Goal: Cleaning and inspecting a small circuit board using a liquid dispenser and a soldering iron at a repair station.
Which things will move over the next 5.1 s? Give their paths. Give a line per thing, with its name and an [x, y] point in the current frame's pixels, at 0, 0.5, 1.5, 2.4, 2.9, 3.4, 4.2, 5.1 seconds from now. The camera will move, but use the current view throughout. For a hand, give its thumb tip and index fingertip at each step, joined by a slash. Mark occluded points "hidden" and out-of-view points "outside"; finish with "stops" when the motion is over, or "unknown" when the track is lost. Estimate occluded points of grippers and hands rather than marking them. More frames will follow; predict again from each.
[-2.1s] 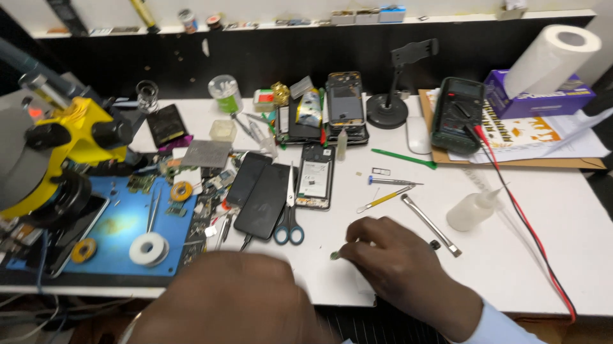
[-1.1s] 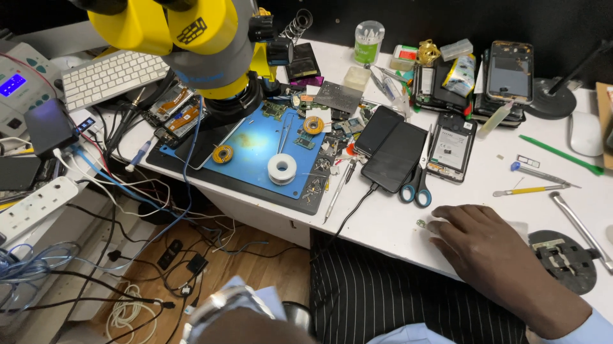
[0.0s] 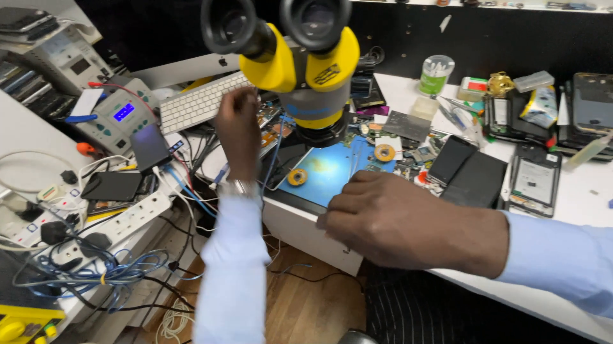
soldering iron with clear handle and red light: hidden hidden [221, 204] outside outside outside outside outside
white solder wire spool: [359, 194] [359, 194] [359, 194] [377, 208] [390, 219] [522, 309] [507, 277] hidden
left hand: [255, 97]/[258, 94] [295, 41]/[297, 26] [218, 204]/[221, 213] [395, 212]/[390, 192] [394, 194]/[390, 211] [546, 308]/[534, 319] [508, 267]/[499, 276] [508, 268]/[499, 276]
right hand: [328, 228]/[328, 226] [575, 254]/[556, 244] outside/[594, 294] outside outside outside [608, 308]/outside [605, 292]/outside

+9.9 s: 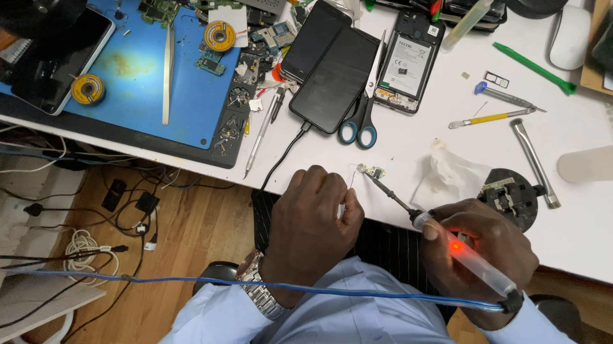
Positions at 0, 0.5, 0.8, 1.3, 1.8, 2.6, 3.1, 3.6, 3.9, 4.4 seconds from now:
soldering iron with clear handle and red light: [444, 239] [447, 245] [456, 254] [449, 248] [462, 249] [461, 179] [459, 223] [457, 226] [449, 223] [448, 219]
white solder wire spool: [341, 210] hidden hidden hidden hidden [292, 184] stops
yellow desoldering wick spool: [219, 36] [219, 36] [219, 36] [219, 36] [219, 36] [219, 36] [221, 40] outside hidden hidden
left hand: [347, 191]/[335, 203] [324, 164]/[319, 169] [326, 167]/[325, 160] [324, 174]/[317, 171] [328, 173]/[322, 170] [456, 188]/[509, 160] [234, 56]/[231, 31] outside outside outside
right hand: [428, 216]/[448, 220] [435, 225]/[451, 231] [441, 235]/[458, 235] [436, 241]/[433, 244] [447, 242]/[457, 231] [430, 220]/[451, 191] [434, 220]/[454, 195] [434, 223]/[450, 198] [417, 214]/[441, 193] [417, 210]/[438, 183]

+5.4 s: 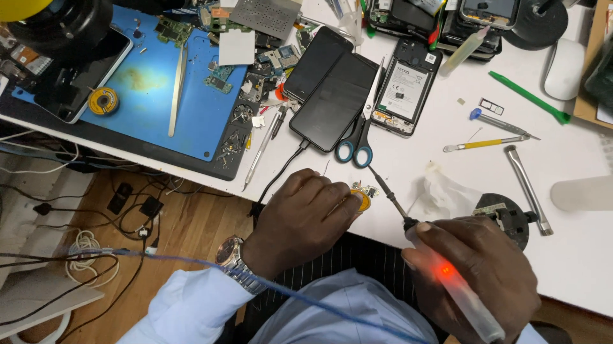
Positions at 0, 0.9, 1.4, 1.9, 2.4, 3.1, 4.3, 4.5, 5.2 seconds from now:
soldering iron with clear handle and red light: [436, 258] [428, 244] [425, 242] [425, 242] [428, 244] [427, 243] [433, 250] stops
yellow desoldering wick spool: [360, 200] [348, 207] [349, 208] [348, 207] [347, 206] [346, 206] [346, 212] stops
left hand: [360, 201]/[354, 200] [347, 209]/[345, 207] [349, 209]/[346, 206] [349, 209]/[348, 207] [348, 208]/[345, 205] [347, 208]/[346, 207] [347, 215]/[344, 212] stops
right hand: [412, 254]/[416, 239] [411, 227]/[409, 229] [408, 230]/[412, 226] [411, 228]/[415, 223] [417, 232]/[419, 227] [415, 228]/[416, 225] [419, 230]/[421, 228] [415, 231]/[419, 232] [417, 229]/[420, 233]

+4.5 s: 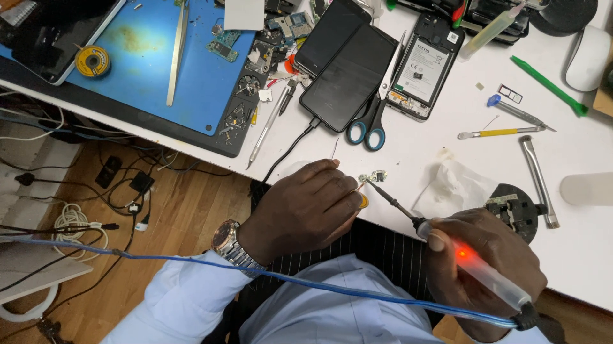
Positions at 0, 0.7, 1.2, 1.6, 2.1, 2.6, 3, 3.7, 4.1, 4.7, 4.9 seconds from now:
right hand: [437, 224]/[440, 225] [438, 222]/[440, 226] [440, 221]/[441, 227] [443, 222]/[444, 227] [442, 224]/[447, 230] [443, 221]/[444, 227] [440, 223]/[443, 226] [438, 223]/[441, 224] [436, 229]/[439, 223] [438, 224]/[428, 231] [440, 222]/[432, 247]

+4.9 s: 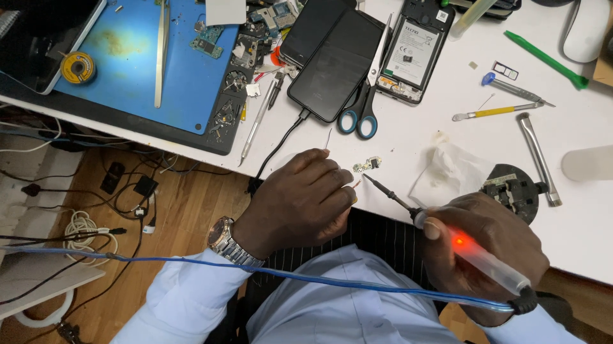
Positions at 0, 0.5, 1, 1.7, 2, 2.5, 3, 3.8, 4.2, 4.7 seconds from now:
small circuit board: [367, 164] [367, 164] [367, 164] [367, 164] [367, 164] [367, 164] [367, 164] [416, 145] [609, 157] outside
soldering iron with clear handle and red light: [447, 235] [444, 230] [441, 228] [464, 221] [404, 165] outside outside outside stops
yellow desoldering wick spool: [354, 199] [353, 200] [353, 200] [334, 174] [340, 164] [337, 171] [344, 162] hidden hidden [492, 171]
left hand: [348, 199]/[348, 195] [347, 198]/[346, 196] [348, 198]/[345, 195] [339, 191]/[348, 177] [334, 188]/[341, 182] [338, 180]/[340, 184] [345, 180]/[350, 165] [408, 163]/[411, 140] outside/[592, 132] outside
right hand: [432, 209]/[427, 234] [428, 207]/[423, 213] [423, 206]/[421, 209] [439, 205]/[452, 182] [365, 142]/[405, 67] outside outside [428, 152]/[434, 155] outside outside

